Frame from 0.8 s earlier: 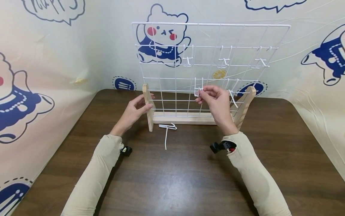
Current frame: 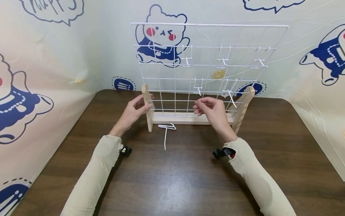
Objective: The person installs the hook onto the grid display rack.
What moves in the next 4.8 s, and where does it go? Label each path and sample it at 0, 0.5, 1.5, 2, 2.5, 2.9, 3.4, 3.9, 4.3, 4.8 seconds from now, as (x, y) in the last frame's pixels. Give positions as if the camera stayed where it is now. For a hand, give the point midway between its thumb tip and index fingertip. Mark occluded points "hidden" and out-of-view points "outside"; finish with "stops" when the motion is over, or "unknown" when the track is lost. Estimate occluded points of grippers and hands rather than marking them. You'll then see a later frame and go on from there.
white wire hook: (166, 130) (166, 130) (166, 130) (166, 131) (168, 137) (176, 141) (176, 141) (174, 144) (176, 144) (178, 141)
right hand: (191, 102) (188, 107) (165, 130) (162, 133) (166, 136) (171, 136) (172, 139) (169, 147) (171, 148) (171, 145)

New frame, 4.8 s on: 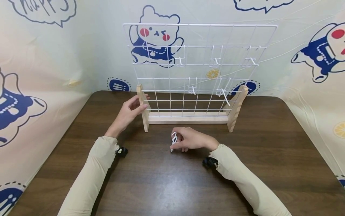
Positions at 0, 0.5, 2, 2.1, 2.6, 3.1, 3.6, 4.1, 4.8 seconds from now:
white wire hook: (174, 140) (174, 137) (174, 131) (173, 131) (172, 127) (171, 121) (169, 111) (164, 100) (164, 101)
right hand: (167, 145) (166, 138) (168, 130) (168, 130) (167, 126) (167, 120) (164, 112) (159, 101) (159, 102)

